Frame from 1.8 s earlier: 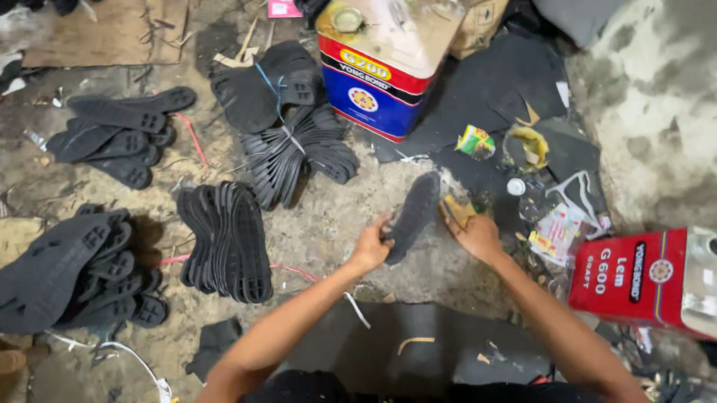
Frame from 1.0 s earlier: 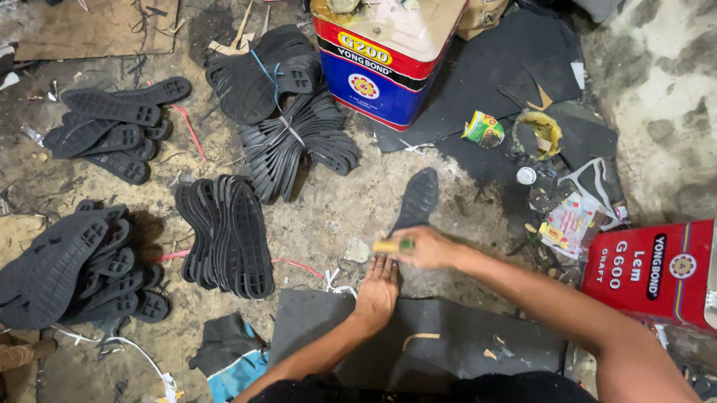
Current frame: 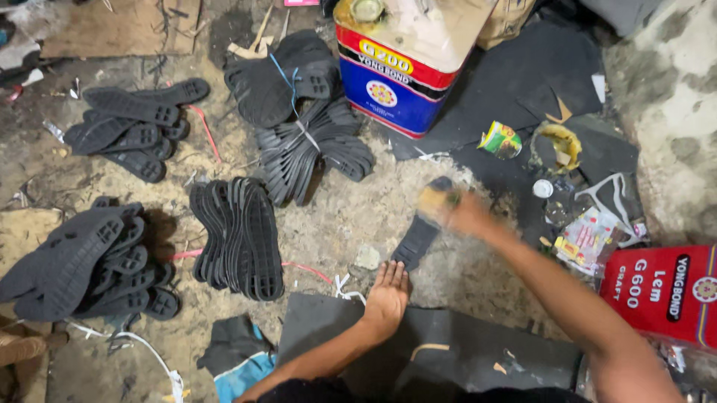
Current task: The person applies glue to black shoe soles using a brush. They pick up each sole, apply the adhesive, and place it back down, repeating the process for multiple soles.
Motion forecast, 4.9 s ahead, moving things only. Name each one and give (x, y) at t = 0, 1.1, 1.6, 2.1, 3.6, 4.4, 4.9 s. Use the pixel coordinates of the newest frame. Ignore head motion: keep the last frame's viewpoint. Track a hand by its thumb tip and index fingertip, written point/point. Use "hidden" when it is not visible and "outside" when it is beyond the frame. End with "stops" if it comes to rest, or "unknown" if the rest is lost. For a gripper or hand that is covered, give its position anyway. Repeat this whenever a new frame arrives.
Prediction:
wooden-handled paintbrush: (438, 203) (527, 213) (450, 224) (416, 210) (511, 209) (523, 210) (408, 248)
black rubber shoe sole: (423, 227) (445, 224) (407, 233) (408, 230) (405, 253) (420, 237) (408, 232)
left hand: (402, 295)/(402, 271) (452, 203)/(446, 191) (392, 286)/(388, 255) (393, 293)/(394, 270) (400, 266)/(409, 248) (398, 266)/(414, 250) (386, 272)/(390, 262)
right hand: (430, 212)/(436, 197) (496, 202)/(509, 196) (427, 228)/(432, 219) (409, 227)/(409, 215) (490, 203)/(499, 204) (494, 200)/(505, 196) (405, 247)/(413, 239)

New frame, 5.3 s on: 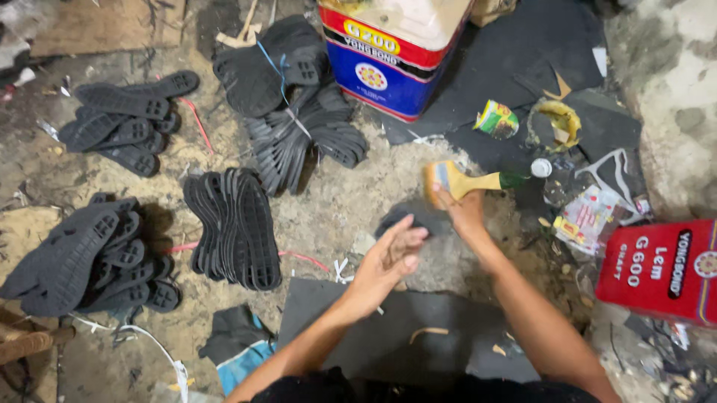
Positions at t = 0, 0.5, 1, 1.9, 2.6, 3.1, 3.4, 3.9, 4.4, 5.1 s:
wooden-handled paintbrush: (462, 182) (480, 197) (397, 235) (444, 168) (437, 174) (485, 176) (404, 239) (445, 191) (447, 201) (447, 207)
black rubber shoe sole: (409, 221) (399, 209) (409, 206) (403, 212) (404, 212) (409, 207) (404, 203) (377, 211) (110, 85) (115, 93)
left hand: (411, 261)/(408, 226) (394, 252)/(389, 228) (389, 286)/(388, 259) (382, 284)/(385, 255) (379, 283)/(382, 255) (398, 260)/(393, 229) (376, 249)/(372, 243) (357, 226)/(360, 206) (207, 141)/(175, 132) (285, 252)/(261, 225)
right hand: (439, 181)/(447, 172) (450, 194)/(453, 195) (408, 228)/(407, 207) (426, 180)/(429, 175) (427, 185)/(439, 183) (461, 172)/(467, 166) (392, 242)/(393, 224) (430, 194)/(445, 198) (432, 208)/(446, 214) (432, 212)/(445, 208)

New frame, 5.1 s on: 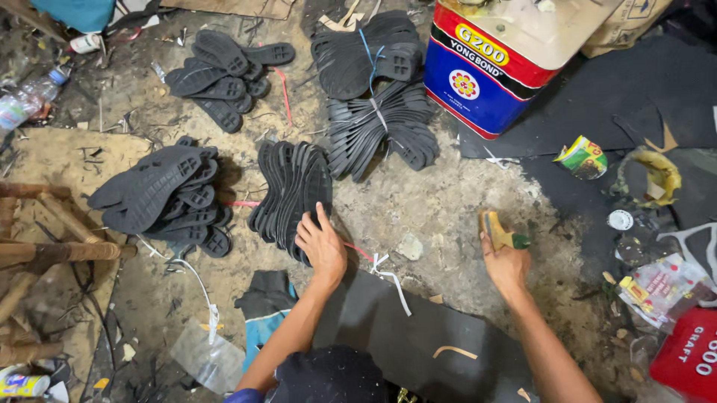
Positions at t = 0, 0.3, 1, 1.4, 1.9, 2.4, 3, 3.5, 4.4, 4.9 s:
wooden-handled paintbrush: (500, 234) (497, 235) (532, 241) (456, 248) (497, 184) (516, 181) (453, 238) (557, 247) (450, 247) (484, 211)
black rubber shoe sole: (317, 190) (317, 190) (474, 220) (472, 220) (465, 227) (467, 224) (472, 217) (472, 226) (468, 227) (459, 236)
left hand: (329, 234)/(315, 202) (324, 233)/(311, 199) (442, 257)/(445, 231) (422, 304)/(428, 277) (428, 299)/(427, 283) (427, 300)/(426, 285) (431, 298)/(429, 283) (492, 215)/(484, 186) (416, 300)/(426, 277) (419, 299)/(427, 278)
right hand: (482, 235)/(496, 234) (481, 234)/(497, 235) (511, 235)/(522, 236) (462, 243)/(463, 226) (477, 206)/(484, 204) (483, 200)/(491, 203) (457, 235)/(457, 219) (525, 234)/(533, 233) (454, 250)/(462, 241) (474, 220)/(476, 213)

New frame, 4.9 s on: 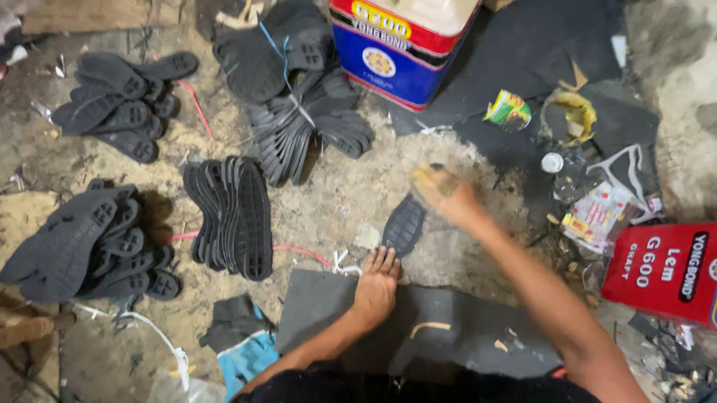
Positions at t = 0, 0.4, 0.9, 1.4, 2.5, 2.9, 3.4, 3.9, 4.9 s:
wooden-handled paintbrush: (431, 182) (423, 206) (490, 211) (512, 196) (522, 191) (452, 210) (451, 170) (475, 192) (398, 210)
black rubber shoe sole: (410, 215) (412, 213) (417, 202) (185, 207) (414, 236) (402, 222) (406, 220) (401, 197) (416, 184)
left hand: (391, 282)/(395, 259) (395, 282)/(395, 259) (405, 231)/(396, 220) (298, 216)/(285, 197) (394, 263)/(405, 252) (391, 248)/(391, 236) (391, 247)/(395, 232) (395, 258)/(389, 218) (392, 263)/(393, 236)
right hand: (424, 193)/(425, 186) (425, 215)/(417, 201) (461, 207)/(468, 207) (481, 191)/(486, 188) (489, 184)/(497, 177) (427, 216)/(432, 206) (435, 177)/(448, 174) (449, 192)/(450, 192) (404, 204)/(405, 192)

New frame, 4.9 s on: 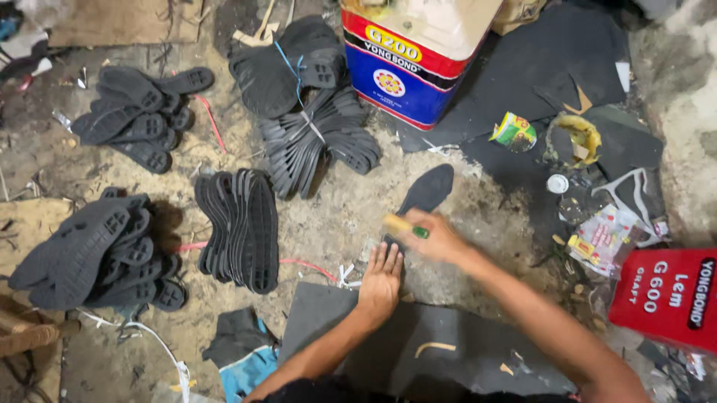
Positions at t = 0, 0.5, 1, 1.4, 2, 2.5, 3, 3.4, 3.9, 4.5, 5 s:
wooden-handled paintbrush: (403, 226) (466, 157) (403, 238) (426, 199) (411, 244) (449, 177) (479, 191) (464, 220) (470, 215) (464, 219) (452, 219)
black rubber shoe sole: (421, 200) (418, 208) (420, 203) (417, 211) (421, 201) (414, 211) (419, 206) (425, 200) (188, 125) (151, 108) (151, 108)
black rubber shoe sole: (261, 232) (261, 232) (261, 232) (261, 232) (261, 232) (261, 232) (261, 232) (261, 232) (261, 232) (261, 232) (305, 211)
left hand: (396, 279)/(398, 252) (393, 283)/(398, 254) (384, 280)/(391, 249) (386, 276)/(391, 248) (388, 277)/(390, 248) (387, 277)/(391, 248) (399, 260)/(394, 245) (411, 241)/(405, 220) (150, 142)/(190, 130) (269, 208)/(252, 186) (297, 204)/(292, 200)
right hand: (410, 220)/(411, 208) (444, 176)/(450, 168) (411, 235)/(406, 220) (420, 201)/(423, 189) (406, 245)/(410, 235) (439, 188)/(450, 179) (461, 198)/(470, 192) (461, 231)/(474, 225) (462, 227)/(477, 224) (460, 229)/(472, 220) (451, 234)/(459, 217)

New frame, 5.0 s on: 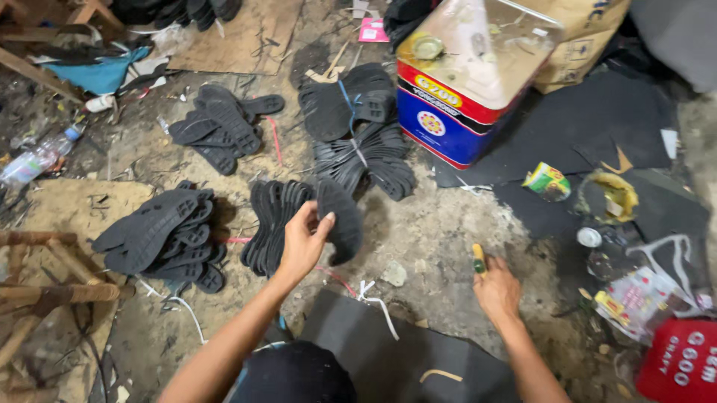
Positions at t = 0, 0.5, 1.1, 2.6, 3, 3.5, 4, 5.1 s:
wooden-handled paintbrush: (478, 259) (519, 242) (564, 211) (440, 267) (439, 269) (476, 231) (494, 211) (504, 205)
black rubber shoe sole: (339, 221) (446, 235) (451, 252) (460, 239) (459, 241) (450, 251) (452, 247) (453, 245)
left hand: (333, 217)/(330, 213) (418, 229)/(422, 225) (435, 291)/(429, 253) (416, 304)/(423, 285) stops
right hand: (476, 274)/(486, 259) (496, 246)/(499, 237) (532, 215)/(540, 211) (447, 260)/(448, 246) (452, 263)/(453, 247) (462, 238)/(465, 234) (467, 232)/(473, 230) (490, 214)/(503, 215)

